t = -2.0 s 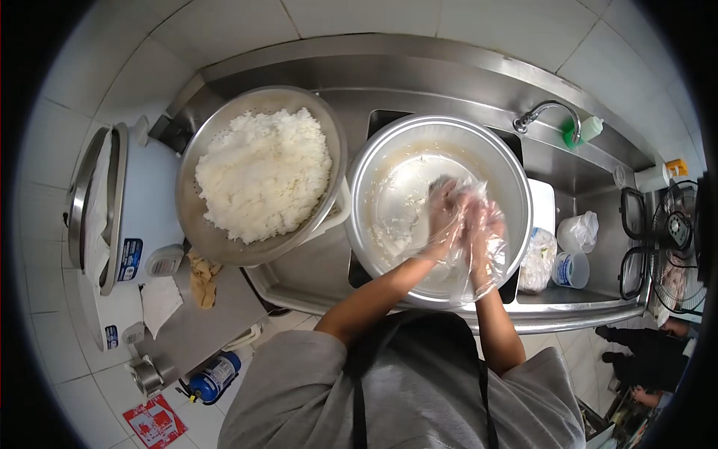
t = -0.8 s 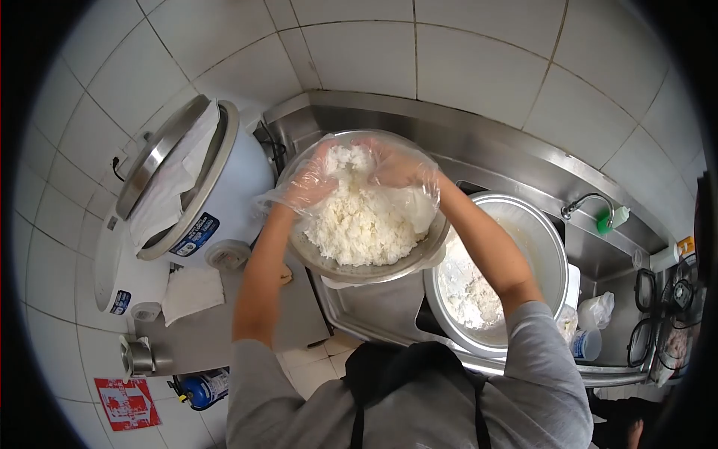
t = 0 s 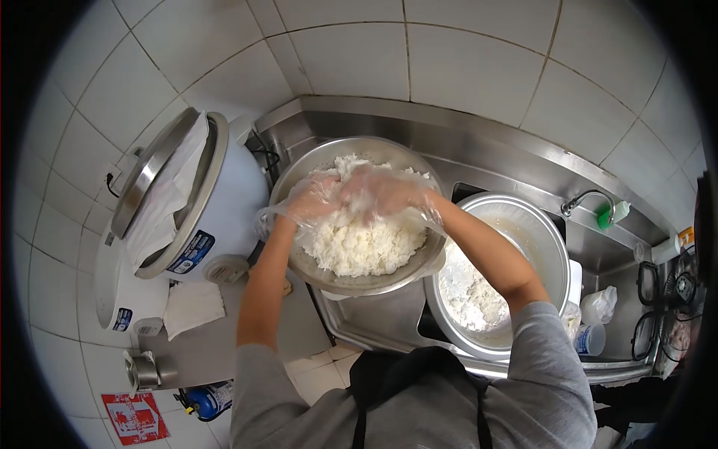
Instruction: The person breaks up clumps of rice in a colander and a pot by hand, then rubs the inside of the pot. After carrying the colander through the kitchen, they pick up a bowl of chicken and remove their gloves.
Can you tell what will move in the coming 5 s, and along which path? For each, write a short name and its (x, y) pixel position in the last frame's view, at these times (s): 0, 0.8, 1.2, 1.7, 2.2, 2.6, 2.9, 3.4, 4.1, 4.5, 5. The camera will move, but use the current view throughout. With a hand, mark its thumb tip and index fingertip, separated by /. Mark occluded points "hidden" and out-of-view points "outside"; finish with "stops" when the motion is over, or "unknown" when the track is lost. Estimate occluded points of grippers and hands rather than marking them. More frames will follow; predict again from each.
left hand: (344, 202)/(337, 173) (337, 203)/(342, 174) (346, 200)/(353, 173) (389, 196)/(400, 168) (404, 217)/(415, 204) (451, 239)/(460, 230) (499, 270)/(509, 261) (470, 268)/(472, 254) (469, 286)/(462, 277) (472, 274)/(465, 268) (471, 288)/(469, 273)
right hand: (362, 217)/(347, 193) (384, 174)/(370, 167) (385, 174)/(381, 164) (421, 204)/(408, 173) (467, 200)/(462, 191) (462, 297)/(465, 294) (489, 246)/(493, 241) (493, 286)/(493, 284) (504, 307)/(503, 309) (485, 312)/(489, 303) (461, 325)/(457, 317)

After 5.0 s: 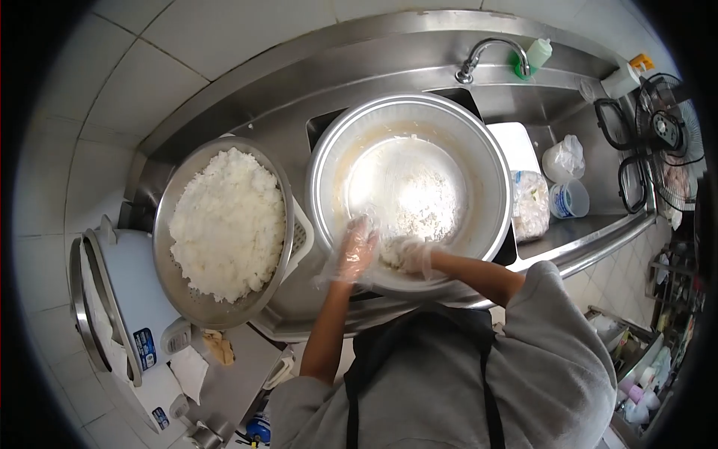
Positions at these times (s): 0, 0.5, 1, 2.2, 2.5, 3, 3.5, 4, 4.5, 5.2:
left hand: (374, 230)/(365, 214) (358, 232)/(353, 215) (363, 235)/(358, 217) (348, 232)/(339, 210) (349, 231)/(339, 213) (354, 238)/(346, 215) (339, 227)/(333, 211) stops
right hand: (401, 259)/(394, 251) (407, 244)/(411, 240) (412, 230)/(406, 221) (394, 224)/(386, 225) (328, 179)/(328, 182) (218, 284)/(206, 271) (389, 150)/(383, 148) (340, 208)/(344, 208) (398, 224)/(400, 218) (392, 210)/(400, 211)

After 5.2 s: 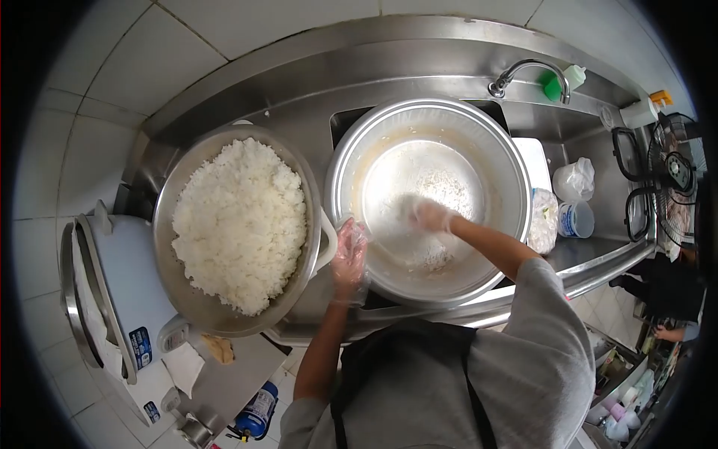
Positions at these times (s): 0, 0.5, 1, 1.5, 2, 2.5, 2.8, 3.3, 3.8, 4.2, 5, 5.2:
left hand: (363, 240)/(351, 218) (363, 241)/(353, 221) (366, 241)/(354, 218) (376, 256)/(372, 232) (214, 290)/(197, 267) (207, 244)/(195, 228) (173, 236)/(159, 223) (174, 241)/(164, 228) (188, 217)/(176, 204) (167, 242)/(157, 226) (218, 291)/(213, 276) (241, 295)/(237, 277)
right hand: (411, 218)/(418, 219) (474, 237)/(476, 228) (419, 269)/(426, 260) (430, 266)/(429, 273) (233, 261)/(240, 240) (212, 221)/(199, 205) (261, 198)/(255, 185) (207, 224)/(203, 188) (207, 199)/(200, 185) (196, 243)/(174, 219) (422, 208)/(430, 212) (416, 231)/(418, 229)

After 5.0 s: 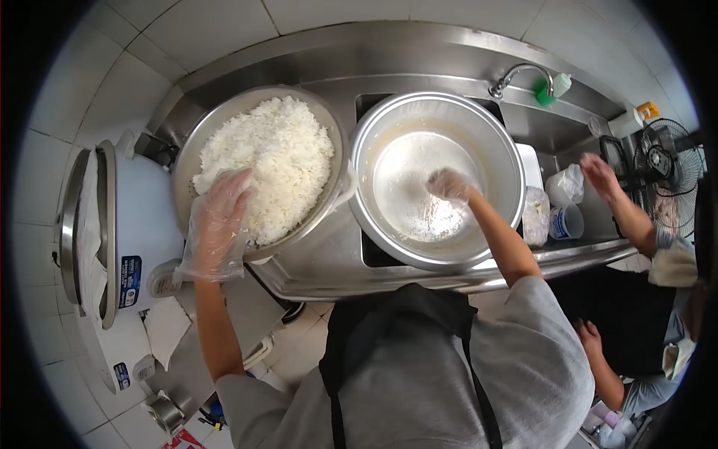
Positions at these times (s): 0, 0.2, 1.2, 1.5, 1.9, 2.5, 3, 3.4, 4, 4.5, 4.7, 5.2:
steel colander of cooked rice: (260, 173) (260, 173) (260, 173) (267, 161) (264, 157) (276, 182) (277, 199) (289, 193) (287, 181) (285, 164) stops
chrome gooseneck faucet: (522, 68) (522, 68) (522, 68) (522, 68) (522, 68) (522, 68) (522, 68) (522, 68) (522, 68) (522, 68) (462, 85) (137, 294)
left hand: (248, 191)/(249, 173) (273, 192)/(275, 172) (211, 253)/(205, 239) (183, 277)/(175, 266) (202, 229)/(189, 224) (188, 242)/(183, 224) (185, 252)/(188, 243) (205, 241)/(205, 242) (207, 232)/(205, 228) (156, 232)/(163, 236) (135, 276)/(137, 285) (137, 294)/(133, 298)
right hand: (429, 177)/(435, 182) (421, 205)/(422, 204) (242, 133)/(238, 124) (280, 113)/(278, 104) (305, 107)/(313, 104) (347, 103)/(345, 114) (327, 109)/(328, 106) (328, 100)/(332, 100) (319, 108)/(318, 103) (333, 110)/(330, 103) (339, 113)/(335, 104) (328, 108)/(332, 108)

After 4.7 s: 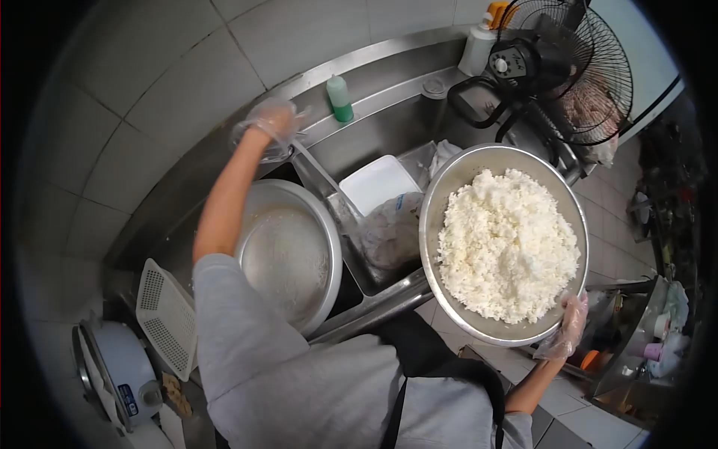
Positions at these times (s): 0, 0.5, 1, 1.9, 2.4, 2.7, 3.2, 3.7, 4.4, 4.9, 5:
steel colander of cooked rice: (504, 245) (499, 243) (496, 240) (531, 243) (524, 239) (518, 238) (515, 248) stops
chrome gooseneck faucet: (575, 336) (289, 130) (275, 102) hidden hidden hidden hidden hidden hidden hidden hidden
left hand: (304, 112)/(291, 116) (281, 121)/(270, 114) (339, 108)/(342, 97) (475, 127)/(474, 150) (488, 140)/(484, 150) (490, 143)/(484, 148) (473, 152)/(472, 155) (471, 154)/(470, 151) (459, 167)/(457, 162) (467, 157)/(468, 158) (460, 157)/(460, 160)
right hand: (568, 298)/(572, 287) (570, 287)/(569, 287) (569, 281)/(571, 269) (586, 292)/(584, 296) (581, 305)/(577, 310) (577, 311)/(574, 316) (582, 303)/(580, 302) (576, 313)/(572, 314) (583, 292)/(582, 300) (580, 301)/(577, 303) (581, 308)/(580, 310)

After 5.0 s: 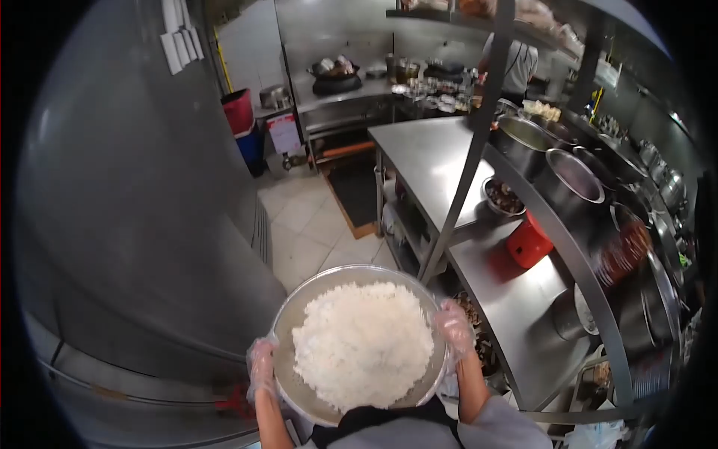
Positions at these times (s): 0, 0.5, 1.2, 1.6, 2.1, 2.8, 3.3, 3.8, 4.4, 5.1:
steel colander of cooked rice: (359, 346) (362, 340) (397, 293) (391, 277) stops
green plastic cup: hidden hidden hidden (390, 283) (390, 283) (384, 271) (383, 268) (382, 264) (382, 264) hidden
left hand: (271, 349)/(274, 349) (260, 308)/(269, 307) (285, 263)/(303, 263) (311, 369)/(316, 372) (357, 283)/(353, 271) (370, 258)/(362, 240) (355, 259)/(345, 245) (355, 325)/(348, 310) (370, 363)/(372, 358) (302, 350)/(302, 346)
right hand: (438, 314)/(440, 315) (452, 351)/(454, 351) (421, 378)/(435, 373) (361, 338)/(363, 341) (379, 285)/(379, 288) (380, 272)/(379, 279) (399, 281)/(409, 283) (391, 275)/(397, 273) (384, 338)/(379, 340) (419, 355)/(418, 351)

